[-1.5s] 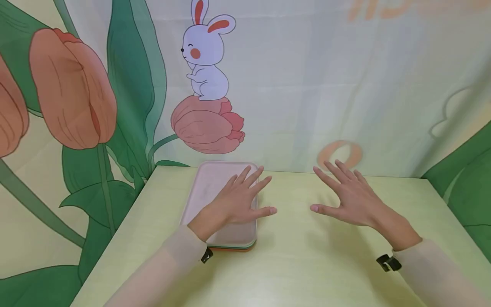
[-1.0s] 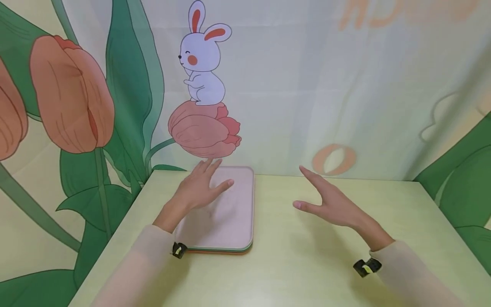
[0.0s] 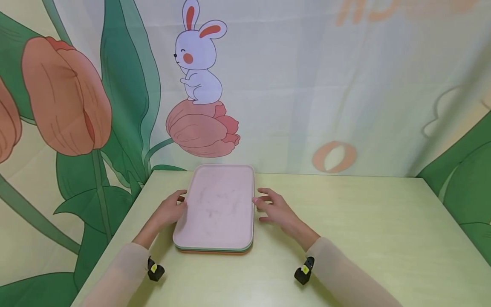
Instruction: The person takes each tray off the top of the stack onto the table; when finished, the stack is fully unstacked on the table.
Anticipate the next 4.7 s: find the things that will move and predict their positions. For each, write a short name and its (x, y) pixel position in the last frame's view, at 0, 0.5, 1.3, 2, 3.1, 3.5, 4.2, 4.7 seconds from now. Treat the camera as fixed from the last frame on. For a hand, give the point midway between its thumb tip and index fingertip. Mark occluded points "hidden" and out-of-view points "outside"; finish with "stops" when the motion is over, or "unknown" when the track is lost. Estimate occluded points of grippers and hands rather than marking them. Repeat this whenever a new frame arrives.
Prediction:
pale pink tray: (217, 206) (218, 205) (243, 212) (270, 210) stops
orange tray: (213, 252) (215, 250) (243, 262) (270, 258) stops
left hand: (192, 193) (192, 195) (213, 201) (236, 199) stops
right hand: (255, 191) (252, 199) (277, 204) (299, 202) (300, 202) (300, 202) (298, 204) (299, 197)

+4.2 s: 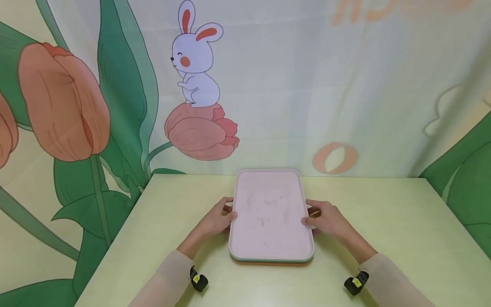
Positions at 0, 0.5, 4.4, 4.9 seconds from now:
light green tray: hidden (272, 260) (271, 215) (271, 215)

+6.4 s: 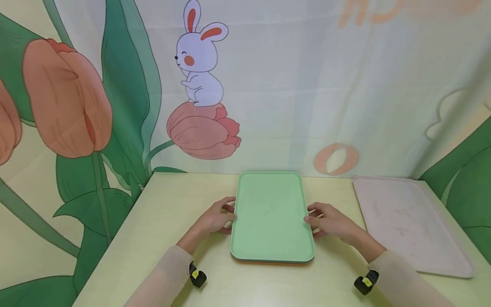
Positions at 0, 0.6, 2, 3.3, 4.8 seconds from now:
light green tray: (272, 215) (272, 215) (283, 216) (328, 218) (333, 220)
teal blue tray: hidden hidden (284, 263) (332, 266) (338, 269)
orange tray: (272, 263) (272, 264) (284, 266) (333, 269) (339, 271)
left hand: (238, 202) (238, 202) (247, 204) (286, 203) (291, 207)
right hand: (300, 211) (300, 211) (311, 213) (355, 216) (359, 214)

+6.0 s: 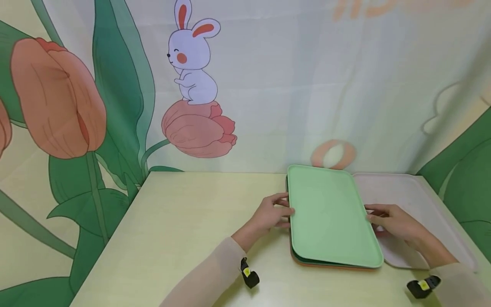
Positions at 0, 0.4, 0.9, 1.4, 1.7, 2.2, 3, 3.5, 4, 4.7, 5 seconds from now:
light green tray: (329, 214) (323, 212) (295, 210) (266, 213) (253, 212) (252, 213) (252, 218) stops
teal blue tray: (308, 260) (364, 220) (351, 220) (334, 217) stops
left hand: (289, 198) (283, 197) (256, 200) (232, 202) (222, 201) (221, 201) (221, 208) (224, 204) (280, 212) (290, 210) (286, 211)

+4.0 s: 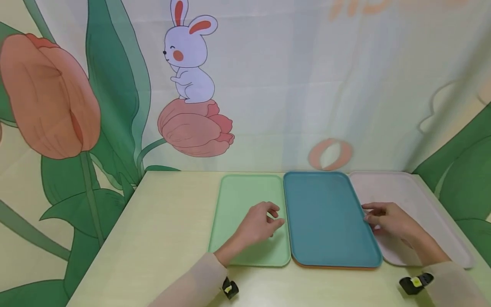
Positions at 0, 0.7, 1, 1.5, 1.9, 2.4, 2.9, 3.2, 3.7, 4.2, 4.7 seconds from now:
teal blue tray: (328, 217) (327, 217) (328, 218) (323, 218) (320, 215) (315, 215) (297, 211) (269, 203) (224, 202) (192, 204) (176, 211)
orange tray: (336, 267) (343, 272) (339, 272) (373, 237) (369, 233) (363, 226) (335, 219) stops
left hand: (278, 211) (288, 209) (284, 210) (283, 210) (281, 204) (277, 202) (258, 200) (234, 196) (194, 196) (164, 200) (147, 204)

